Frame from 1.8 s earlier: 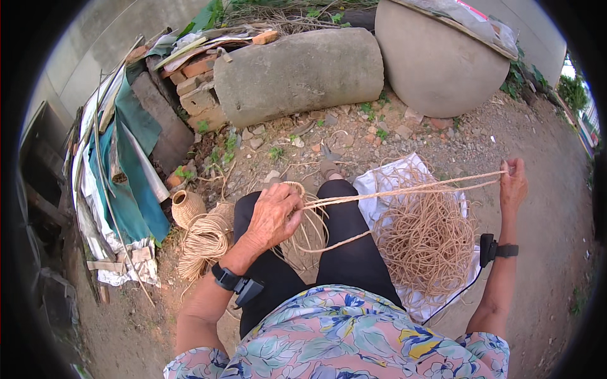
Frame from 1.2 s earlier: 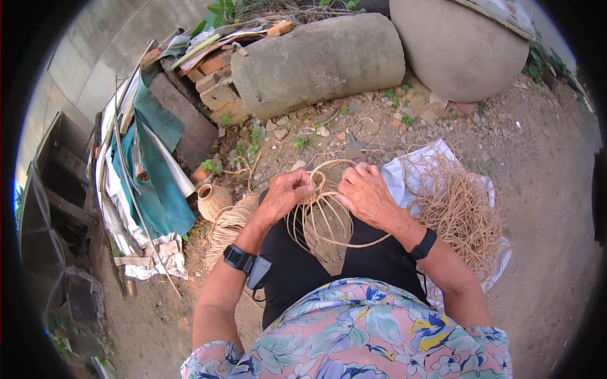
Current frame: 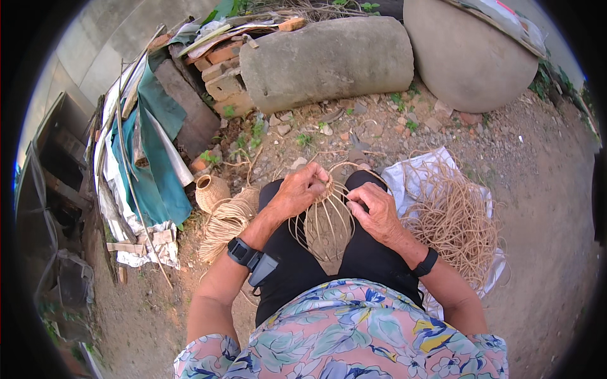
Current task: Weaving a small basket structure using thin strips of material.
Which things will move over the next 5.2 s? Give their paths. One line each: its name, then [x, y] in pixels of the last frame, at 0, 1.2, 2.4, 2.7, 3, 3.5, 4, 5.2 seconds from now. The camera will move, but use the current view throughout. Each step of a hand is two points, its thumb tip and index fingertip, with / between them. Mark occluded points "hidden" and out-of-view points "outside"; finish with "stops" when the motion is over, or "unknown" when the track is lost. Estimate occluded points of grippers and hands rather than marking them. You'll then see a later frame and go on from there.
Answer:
long tan weaving cord: [356, 167] [356, 210] [367, 235] [383, 244] [346, 234] [335, 215] [339, 215] [336, 204]
left hand: [321, 186]/[321, 181] [320, 195]/[319, 188] [327, 200]/[319, 188] stops
right hand: [351, 206]/[355, 200] [363, 220]/[366, 206] [396, 258]/[398, 256] [435, 234]/[437, 223] [361, 246]/[369, 236] [340, 228]/[347, 225] [338, 200]/[339, 198] [339, 202]/[343, 200]

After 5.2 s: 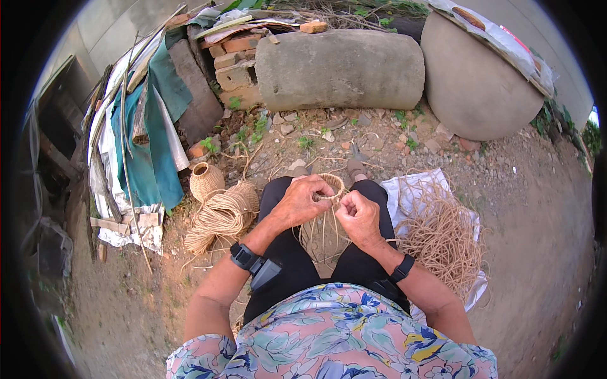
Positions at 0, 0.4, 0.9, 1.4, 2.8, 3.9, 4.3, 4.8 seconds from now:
partly woven basket frame: [327, 207] [326, 207] [325, 207] [327, 206] [328, 199] [323, 211] [319, 206] [315, 207]
long tan weaving cord: [338, 208] [338, 201] [338, 197] [402, 173] [459, 189] [364, 175] [364, 174] [358, 174]
left hand: [327, 204]/[328, 194] [327, 202]/[326, 196] [325, 199]/[323, 197] [326, 204]/[324, 195] [332, 193]/[330, 187] [327, 193]/[323, 186] stops
right hand: [341, 207]/[345, 205] [335, 204]/[341, 204] [339, 197]/[346, 195] [481, 174]/[469, 144] [533, 134]/[526, 142] [333, 203]/[340, 200] stops

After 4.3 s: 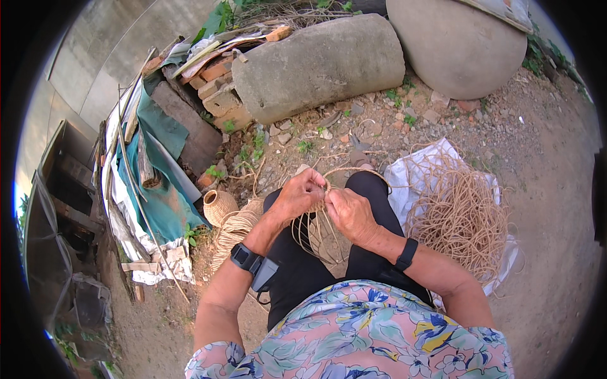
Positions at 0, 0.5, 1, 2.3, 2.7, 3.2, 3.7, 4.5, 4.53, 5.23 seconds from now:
long tan weaving cord: [353, 169] [348, 170] [344, 168] [344, 166] [346, 167] [345, 170] [341, 173] [409, 186] [417, 179] [345, 210]
left hand: [323, 196]/[322, 185] [320, 198]/[323, 185] [316, 196]/[324, 189] [322, 199]/[324, 197] [326, 200]/[330, 193] [323, 197]/[331, 185] [322, 214]/[321, 203] [296, 200]/[294, 194] [298, 199]/[296, 192] [305, 203]/[305, 195]
right hand: [329, 204]/[333, 201] [328, 205]/[331, 201] [334, 205]/[337, 200] [336, 221]/[330, 208] [334, 210]/[335, 205] [334, 210]/[335, 207] [342, 221]/[347, 215] [518, 161]/[510, 168] [532, 157]/[525, 164] [358, 218]/[368, 215]

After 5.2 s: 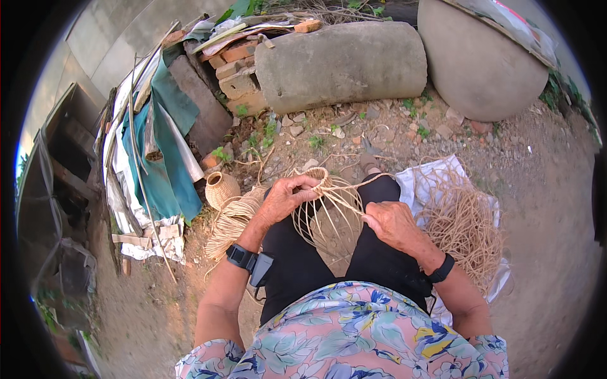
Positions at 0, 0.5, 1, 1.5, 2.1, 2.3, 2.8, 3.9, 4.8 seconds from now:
partly woven basket frame: [324, 201] [332, 207] [334, 206] [337, 209] [324, 213] [324, 212] [331, 208] stops
long tan weaving cord: [356, 208] [378, 198] [350, 176] [329, 175] [359, 172] [359, 171] [357, 168] [392, 213] [367, 219]
left hand: [316, 195]/[317, 188] [326, 199]/[329, 195] [328, 199]/[327, 191] [326, 199]/[328, 188] [330, 204]/[341, 192] [331, 203]/[344, 190] [333, 197]/[345, 182] [327, 201]/[327, 196] [325, 204]/[326, 196]
right hand: [368, 218]/[377, 216] [425, 207]/[428, 195] [350, 182]/[356, 180] [328, 173]/[331, 166] [341, 210]/[346, 206] [341, 209]/[346, 206] [341, 197]/[345, 198] [439, 239]/[445, 237] [389, 236]/[395, 240]

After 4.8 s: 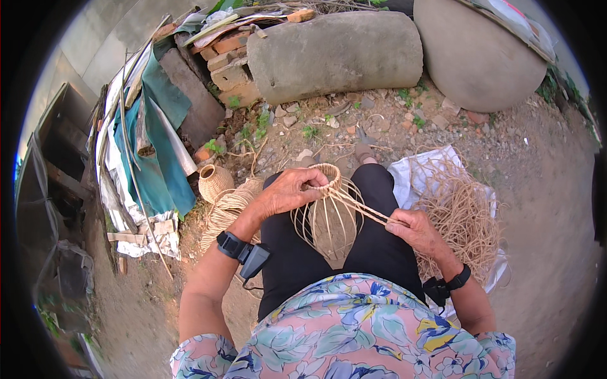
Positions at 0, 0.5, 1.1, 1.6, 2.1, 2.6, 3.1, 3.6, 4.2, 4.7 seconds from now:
partly woven basket frame: [326, 199] [328, 199] [329, 196] [327, 178] [328, 188] [334, 206] [331, 212] [333, 217] [333, 215] [341, 223]
long tan weaving cord: [365, 210] [345, 211] [392, 217] [389, 199] [375, 162] [363, 164] [352, 164] [354, 164] [347, 170] [368, 180]
left hand: [322, 196]/[323, 188] [323, 194]/[325, 182] [326, 202]/[340, 187] [307, 175]/[305, 158] [326, 206]/[313, 198] [337, 227]/[327, 204] [314, 200]/[315, 181] [330, 200]/[345, 168] [331, 205]/[333, 187] [335, 216]/[339, 215]
right hand: [388, 228]/[394, 231] [357, 231]/[349, 212] [341, 237]/[343, 233] [347, 243]/[346, 236] [346, 189]/[346, 197] [354, 201]/[355, 190] [341, 210]/[338, 206] [342, 207]/[342, 197] [345, 200]/[345, 189] [363, 211]/[364, 207]

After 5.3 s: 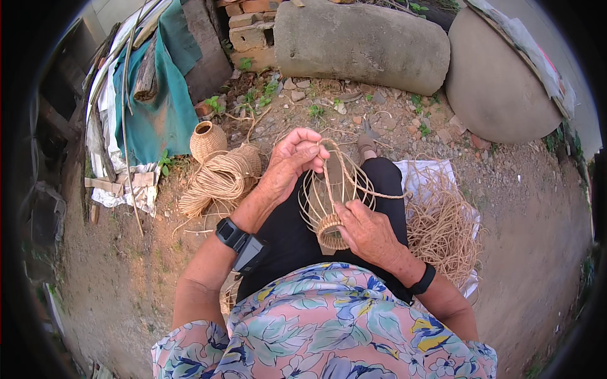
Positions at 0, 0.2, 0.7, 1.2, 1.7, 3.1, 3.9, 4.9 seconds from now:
long tan weaving cord: [328, 175] [351, 166] [374, 182] [380, 197] [333, 179] [357, 172] [351, 166] [307, 188]
left hand: [315, 144]/[317, 137] [338, 149]/[339, 142] [337, 189]/[346, 160] [345, 186]/[354, 176] [316, 175]/[318, 160] [340, 159]/[337, 158] [331, 158]/[334, 155] [293, 204]/[298, 200]
right hand: [343, 230]/[339, 209] [346, 225]/[344, 214] [350, 229]/[351, 214] [353, 215]/[359, 195] [350, 213]/[354, 198] [350, 213]/[351, 203] [351, 213]/[352, 203] [337, 211]/[340, 186]

